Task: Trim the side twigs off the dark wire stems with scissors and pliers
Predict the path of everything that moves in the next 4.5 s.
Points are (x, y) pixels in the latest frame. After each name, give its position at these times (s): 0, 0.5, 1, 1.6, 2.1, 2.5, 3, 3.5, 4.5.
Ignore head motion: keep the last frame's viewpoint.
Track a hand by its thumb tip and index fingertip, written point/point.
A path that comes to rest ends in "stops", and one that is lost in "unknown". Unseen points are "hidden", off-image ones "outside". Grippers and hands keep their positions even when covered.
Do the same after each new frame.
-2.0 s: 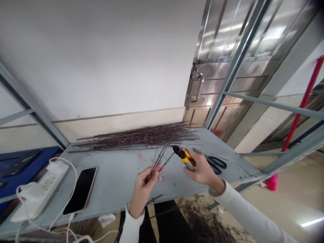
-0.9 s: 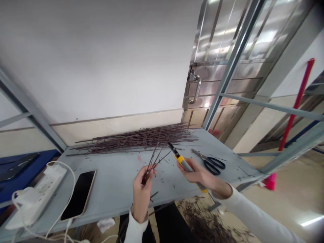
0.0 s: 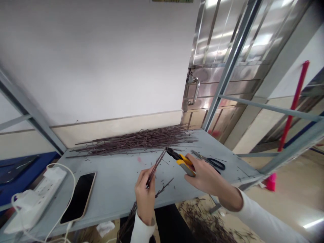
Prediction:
yellow-handled cutting pliers: (181, 161) (181, 157) (183, 165) (180, 155) (185, 164) (181, 158) (181, 169) (186, 163) (187, 166)
small bunch of dark wire stems: (152, 174) (154, 175) (150, 174) (159, 177) (155, 177) (151, 175) stops
left hand: (153, 174)/(155, 168) (155, 176)/(159, 168) (153, 173)/(157, 169) (159, 178)/(160, 170) (157, 178)/(160, 172) (154, 174)/(157, 171) (158, 174)/(161, 173) (158, 176)/(162, 177) (159, 177)/(163, 180)
right hand: (188, 174)/(186, 165) (187, 171)/(189, 167) (185, 179)/(184, 172) (186, 167)/(186, 160) (190, 180)/(187, 172) (186, 171)/(188, 165) (193, 194)/(184, 181) (190, 180)/(186, 169) (192, 176)/(189, 170)

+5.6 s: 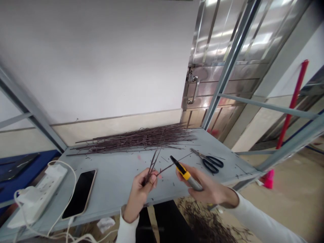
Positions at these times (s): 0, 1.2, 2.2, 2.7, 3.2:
yellow-handled cutting pliers: (186, 175) (176, 158) (177, 164) (180, 165) (213, 154)
small bunch of dark wire stems: (151, 171) (151, 170) (151, 169) (149, 170) (143, 169)
left hand: (157, 174)/(158, 178) (159, 168)/(161, 172) (158, 166)/(156, 175) (158, 170)/(157, 179) (152, 169)/(152, 175)
right hand: (189, 194)/(184, 181) (176, 163)/(176, 168) (172, 166)/(173, 166) (178, 172)/(178, 175) (212, 152)/(206, 156)

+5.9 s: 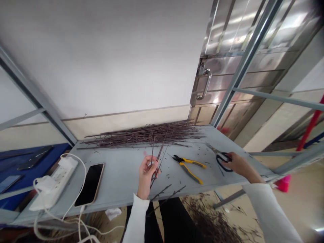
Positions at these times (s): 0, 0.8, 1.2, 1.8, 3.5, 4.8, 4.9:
dark-handled scissors: hidden (188, 144) (188, 149) (183, 143) (188, 145) (190, 152) (190, 153)
small bunch of dark wire stems: (154, 164) (151, 159) (155, 168) (154, 164) (150, 151) (150, 153) (149, 153)
left hand: (159, 162)/(156, 161) (157, 157)/(157, 156) (167, 173)/(166, 169) (164, 166)/(164, 165) (155, 151)/(155, 151) (161, 153)/(153, 159) (161, 153)/(152, 159)

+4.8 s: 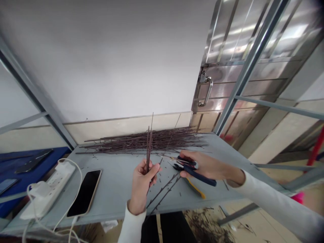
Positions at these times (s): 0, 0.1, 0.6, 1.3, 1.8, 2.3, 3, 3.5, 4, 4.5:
yellow-handled cutting pliers: (192, 184) (192, 184) (192, 184) (192, 184) (192, 184) (192, 184) (186, 174) (186, 163) (179, 171) (178, 172)
dark-handled scissors: (188, 167) (189, 168) (186, 168) (190, 163) (181, 166) (198, 167) (213, 167) stops
small bunch of dark wire stems: (148, 162) (147, 162) (146, 164) (156, 166) (150, 164) (141, 166) (148, 165) (147, 165) (145, 166) (149, 167)
left hand: (159, 163)/(151, 169) (159, 163)/(150, 169) (159, 164)/(148, 173) (163, 166)/(156, 174) (162, 170)/(150, 172) (153, 167)/(143, 172) (159, 167)/(149, 173) (159, 166)/(148, 173) (158, 165)/(147, 173) (161, 167)/(150, 175)
right hand: (180, 173)/(187, 166) (180, 174)/(187, 166) (180, 171)/(189, 166) (183, 167)/(193, 160) (174, 171)/(180, 162) unknown

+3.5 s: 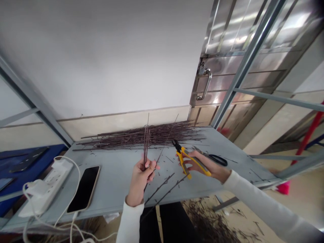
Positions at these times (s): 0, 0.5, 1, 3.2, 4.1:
yellow-handled cutting pliers: (186, 158) (179, 166) (178, 167) (173, 172) (181, 172)
small bunch of dark wire stems: (145, 160) (144, 161) (148, 162) (151, 163) (155, 167)
left hand: (157, 161)/(146, 168) (157, 160)/(146, 168) (160, 162)/(149, 170) (159, 163)/(152, 172) (165, 166)/(167, 170)
right hand: (186, 155)/(177, 158) (179, 171)/(170, 161) (178, 169)/(168, 159) (169, 174)/(167, 175) (175, 174)/(172, 171)

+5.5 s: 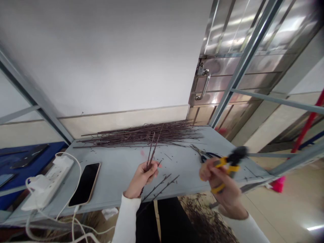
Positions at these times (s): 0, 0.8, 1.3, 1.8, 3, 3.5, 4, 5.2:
yellow-handled cutting pliers: (227, 167) (183, 165) stops
left hand: (160, 163)/(159, 168) (156, 163)/(154, 161) (152, 157)/(154, 159) (151, 156)/(153, 152) (156, 159)/(156, 164) (157, 160)/(154, 168) (155, 162)/(156, 167) (159, 162)/(160, 161)
right hand: (213, 167)/(212, 167) (185, 170)/(184, 163) (196, 158)/(195, 155) (207, 162)/(209, 155) (192, 156)/(193, 157) (183, 160)/(184, 159) unknown

